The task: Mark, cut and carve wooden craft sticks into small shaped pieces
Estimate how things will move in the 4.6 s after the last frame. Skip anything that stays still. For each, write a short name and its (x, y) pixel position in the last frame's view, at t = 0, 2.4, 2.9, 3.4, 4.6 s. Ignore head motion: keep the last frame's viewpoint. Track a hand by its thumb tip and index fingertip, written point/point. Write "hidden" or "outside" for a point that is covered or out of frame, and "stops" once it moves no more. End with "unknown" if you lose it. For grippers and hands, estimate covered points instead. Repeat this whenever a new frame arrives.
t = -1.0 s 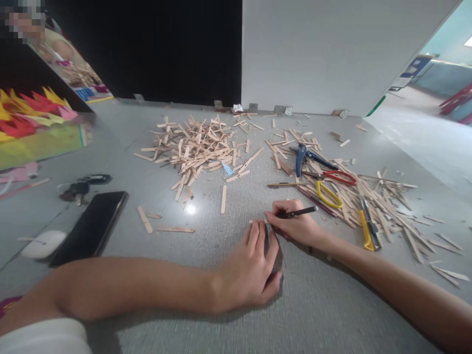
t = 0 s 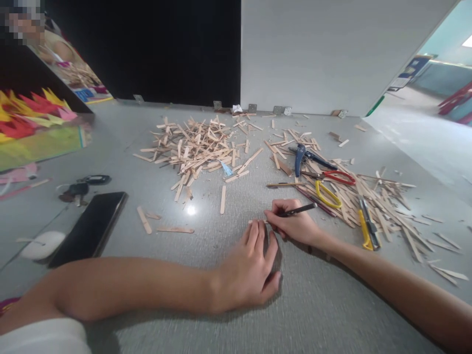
black pencil: (294, 211) (276, 224) (276, 224) (276, 224) (267, 232)
short wooden craft stick: (260, 222) (260, 222) (259, 221) (256, 224) (260, 237)
left hand: (280, 273)/(272, 234) (278, 271)/(271, 233) (276, 272)/(270, 234) (265, 257)/(267, 235) (237, 231)/(240, 238)

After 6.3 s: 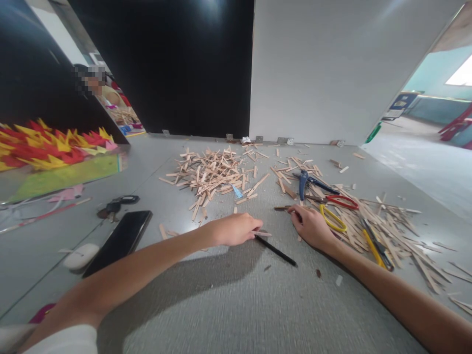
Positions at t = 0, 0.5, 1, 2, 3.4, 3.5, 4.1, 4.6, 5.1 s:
black pencil: (275, 250) (276, 250) (275, 250) (276, 238) (270, 224) (271, 224) (261, 212) stops
short wooden craft stick: (261, 233) (262, 233) (261, 233) (262, 225) (259, 216) (260, 216) (251, 205) (257, 208) (263, 226)
left hand: (251, 236)/(250, 239) (251, 236)/(251, 239) (251, 236)/(250, 239) (253, 225)/(251, 230) (249, 213)/(244, 220) (249, 213)/(244, 221) (239, 203)/(239, 212) (243, 208)/(243, 217) (250, 227)/(246, 229)
right hand: (292, 213)/(286, 214) (292, 214)/(285, 214) (292, 213)/(286, 215) (291, 213)/(285, 215) (291, 213)/(285, 214) (291, 213)/(285, 214) (292, 214)/(285, 215) (292, 213)/(284, 204) (290, 214)/(284, 207)

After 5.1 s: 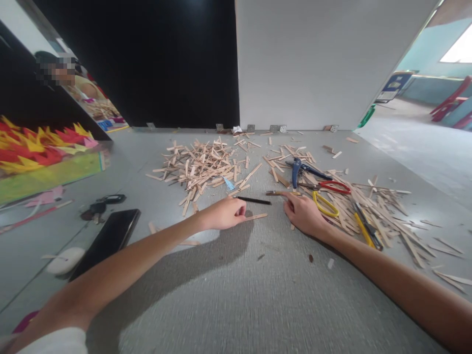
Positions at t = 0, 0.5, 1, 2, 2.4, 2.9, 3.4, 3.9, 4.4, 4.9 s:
short wooden craft stick: (256, 216) (256, 219) (254, 228) (259, 220) (266, 223) (265, 221) (266, 224) (264, 222) stops
yellow and black pencil-shaped tool: (284, 194) (283, 195) (282, 193) (288, 203) (305, 209) (298, 214) (301, 221) (299, 223) (295, 227) (296, 229)
left hand: (244, 218)/(239, 220) (243, 220)/(241, 222) (239, 217)/(243, 221) (255, 250)/(266, 234) (257, 252)/(275, 237) (256, 247)/(273, 233) (264, 252)/(276, 238) (273, 258)/(274, 232) stops
right hand: (284, 202)/(277, 196) (285, 202)/(278, 197) (285, 202)/(280, 191) (288, 204)/(283, 198) (291, 204)/(291, 209) (282, 211)/(274, 210) (278, 213)/(273, 220) (273, 216)/(272, 219) (275, 214)/(272, 214) (274, 220)/(272, 220)

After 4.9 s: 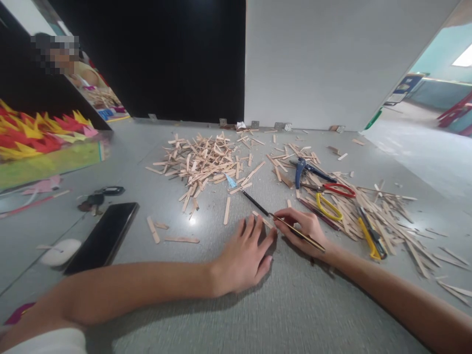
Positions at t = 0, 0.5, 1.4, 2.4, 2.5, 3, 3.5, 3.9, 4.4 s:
short wooden craft stick: (263, 220) (265, 221) (265, 221) (270, 225) stops
yellow and black pencil-shaped tool: (299, 232) (302, 217) (300, 203) (304, 224) (303, 224) (302, 225) (301, 226) (302, 226) (299, 230)
right hand: (276, 221)/(273, 221) (274, 212)/(283, 222) (292, 193)/(289, 213) (273, 217)/(283, 230) (273, 217)/(283, 230) (272, 218)/(281, 230) stops

